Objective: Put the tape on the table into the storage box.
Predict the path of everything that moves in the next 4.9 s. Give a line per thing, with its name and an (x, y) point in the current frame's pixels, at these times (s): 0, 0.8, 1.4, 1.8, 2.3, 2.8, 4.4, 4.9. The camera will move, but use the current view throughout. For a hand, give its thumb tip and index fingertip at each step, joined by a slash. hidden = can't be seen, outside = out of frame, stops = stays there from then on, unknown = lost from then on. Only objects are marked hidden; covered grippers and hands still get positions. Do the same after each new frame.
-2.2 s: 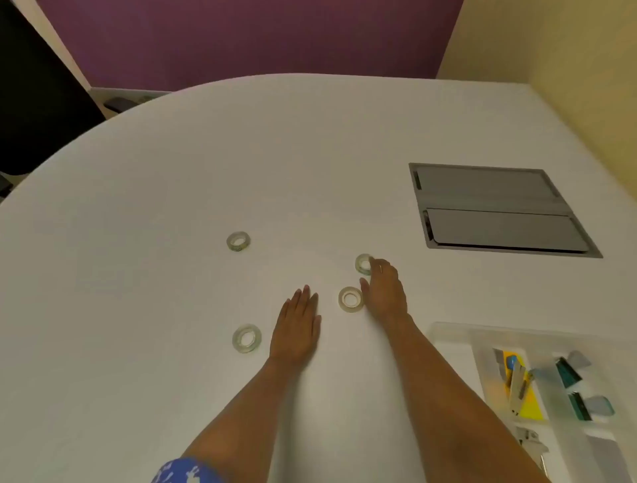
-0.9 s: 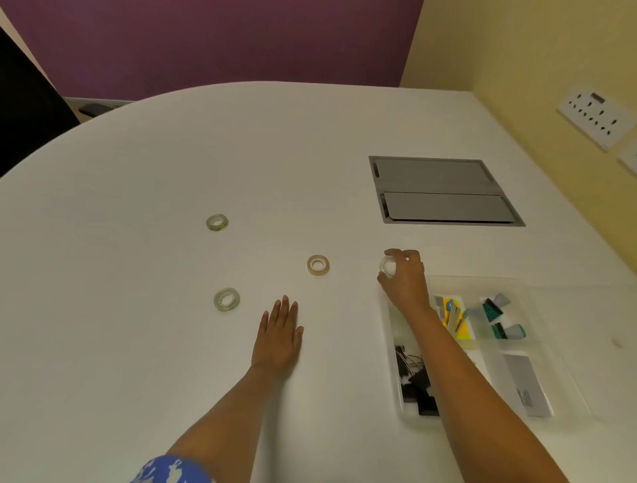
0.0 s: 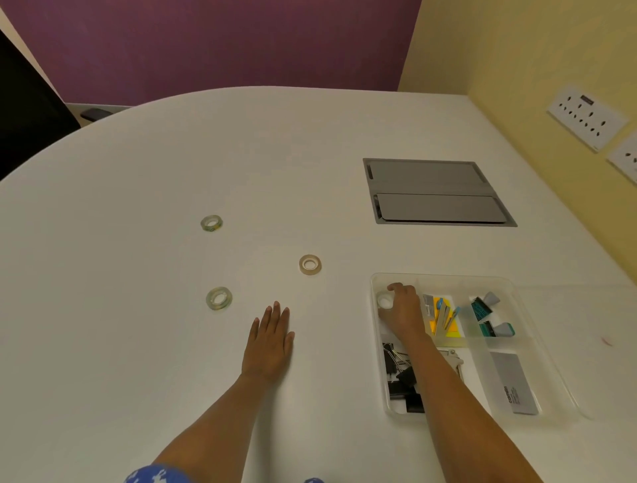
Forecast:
beige tape roll: (311, 264) (311, 264) (313, 261) (363, 267) (391, 306) stops
clear tape roll with green core: (219, 298) (219, 298) (219, 298) (219, 298) (219, 298) (219, 298) (273, 270) (392, 288)
left hand: (289, 334)/(282, 304) (290, 313)/(284, 293) (288, 315)/(284, 293) (289, 314)/(285, 290) (288, 321)/(284, 295) stops
right hand: (379, 314)/(389, 292) (322, 269)/(330, 248) (307, 265)/(314, 245) (354, 275)/(361, 253) (385, 316)/(388, 294) (381, 310)/(386, 286) (269, 279)/(266, 259) (388, 298)/(390, 278)

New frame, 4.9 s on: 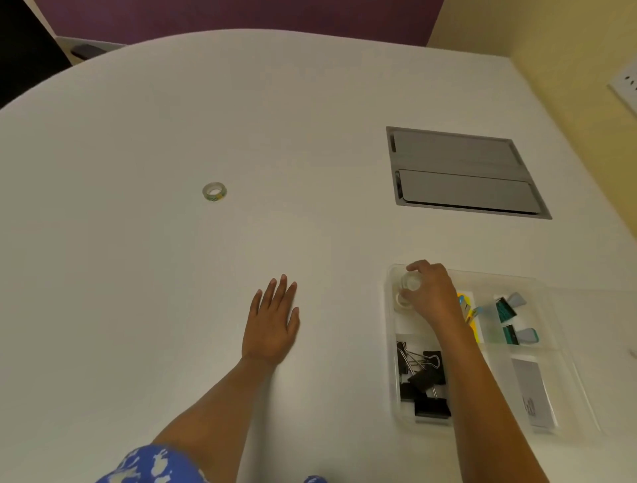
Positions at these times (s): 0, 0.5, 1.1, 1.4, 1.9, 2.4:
clear tape roll with green core: (411, 282) (416, 291) stops
left hand: (294, 308)/(290, 280) (293, 308)/(290, 281) (269, 292)/(266, 268) (242, 265)/(240, 244) (234, 237)/(232, 219) (240, 242)/(233, 221)
right hand: (405, 293)/(410, 271) (410, 302)/(417, 280) (310, 249)/(315, 228) (263, 234)/(268, 214) (209, 200)/(217, 174) (210, 201)/(216, 181)

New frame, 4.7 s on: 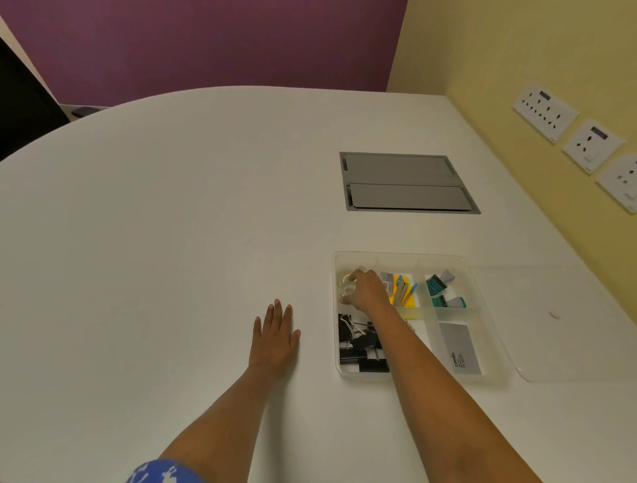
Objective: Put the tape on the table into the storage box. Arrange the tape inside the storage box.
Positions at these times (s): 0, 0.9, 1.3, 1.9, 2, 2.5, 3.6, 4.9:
beige tape roll: (348, 281) (348, 281) (348, 281) hidden hidden hidden (366, 279) (362, 279)
clear tape roll with green core: (364, 278) (364, 278) (364, 278) (364, 278) (364, 278) (361, 280) (375, 256) (368, 300)
left hand: (297, 325)/(286, 303) (304, 300)/(299, 282) (327, 273)/(329, 261) (350, 268)/(354, 257) (350, 269)/(352, 259) (347, 270)/(349, 265) (358, 266)/(356, 262) (338, 283)/(337, 276)
right hand: (340, 301)/(352, 280) (368, 270)/(365, 264) (376, 269)/(375, 263) (380, 265)/(367, 257) (376, 264)/(363, 256) (369, 268)/(357, 263) (381, 249)/(378, 241) (379, 277)/(368, 273)

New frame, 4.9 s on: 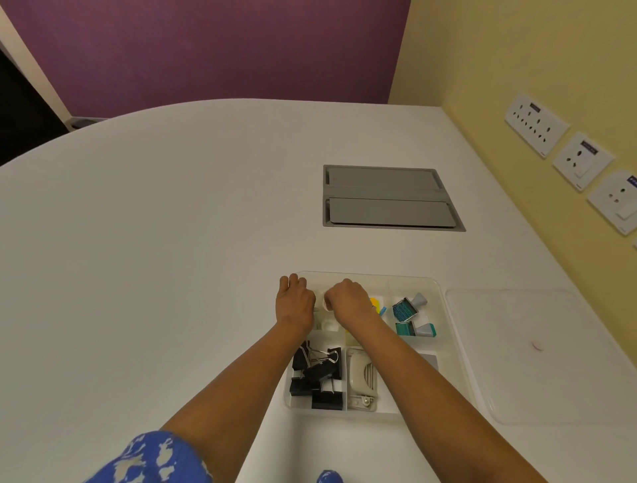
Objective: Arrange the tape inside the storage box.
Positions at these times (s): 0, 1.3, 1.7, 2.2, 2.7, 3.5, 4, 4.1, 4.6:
left hand: (300, 305)/(300, 297) (320, 302)/(313, 287) (319, 302)/(312, 288) (317, 301)/(312, 290) (316, 300)/(315, 294) (312, 306)/(311, 303) (312, 301)/(312, 298) (314, 297)/(315, 292) (313, 303)/(312, 293)
right hand: (343, 300)/(334, 294) (322, 300)/(331, 284) (327, 300)/(332, 288) (332, 299)/(333, 293) (339, 295)/(333, 288) (333, 308)/(328, 305) (338, 300)/(334, 293) (342, 293)/(335, 284) (334, 289)/(320, 283)

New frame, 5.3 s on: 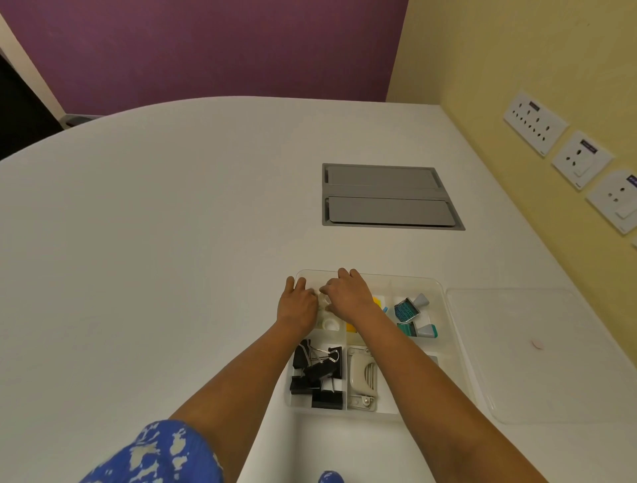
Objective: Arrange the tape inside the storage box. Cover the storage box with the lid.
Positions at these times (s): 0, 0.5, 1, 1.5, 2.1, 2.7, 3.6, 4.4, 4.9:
clear plastic lid with red dot: (536, 349) (536, 349) (536, 349) (536, 349) (536, 349) (536, 349) (536, 349) (557, 344) (615, 292)
left hand: (313, 309)/(309, 297) (313, 310)/(309, 298) (314, 303)/(313, 298) (316, 308)/(311, 301) (313, 303)/(316, 299) (311, 312)/(317, 304) (500, 314)/(486, 292) (504, 295)/(459, 293) (542, 220)/(497, 223)
right hand: (328, 299)/(325, 286) (330, 295)/(324, 284) (330, 299)/(323, 288) (323, 320)/(323, 307) (325, 309)/(323, 299) (363, 311)/(357, 297) (563, 325)/(566, 309) (609, 318)/(615, 305) outside

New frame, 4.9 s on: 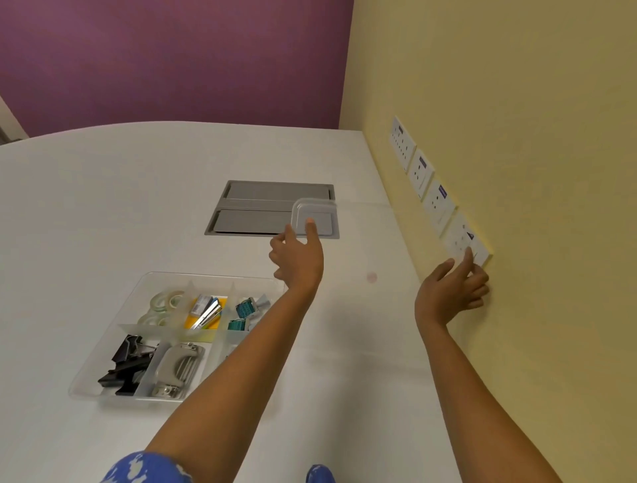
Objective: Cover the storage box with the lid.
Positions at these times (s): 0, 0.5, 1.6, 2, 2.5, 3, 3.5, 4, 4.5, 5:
clear plastic lid with red dot: (371, 279) (292, 211) (196, 273) (202, 287) (197, 320) (195, 330) (205, 333) (208, 336) (202, 334) (200, 333)
left hand: (306, 217)/(290, 222) (184, 167)/(202, 168) (125, 259)/(114, 249) (128, 246)/(136, 244) (133, 269)/(135, 268) (125, 273)/(131, 292) (151, 270)/(148, 285) (152, 272)/(148, 288) (144, 271)/(147, 277) (181, 278)/(178, 261)
right hand: (455, 261)/(469, 249) (390, 220)/(389, 208) (275, 291)/(287, 278) (278, 287)/(285, 287) (272, 295)/(284, 312) (276, 283)/(285, 294) (276, 278)/(289, 294) (283, 277)/(289, 299) (281, 277)/(289, 286) (248, 284)/(268, 272)

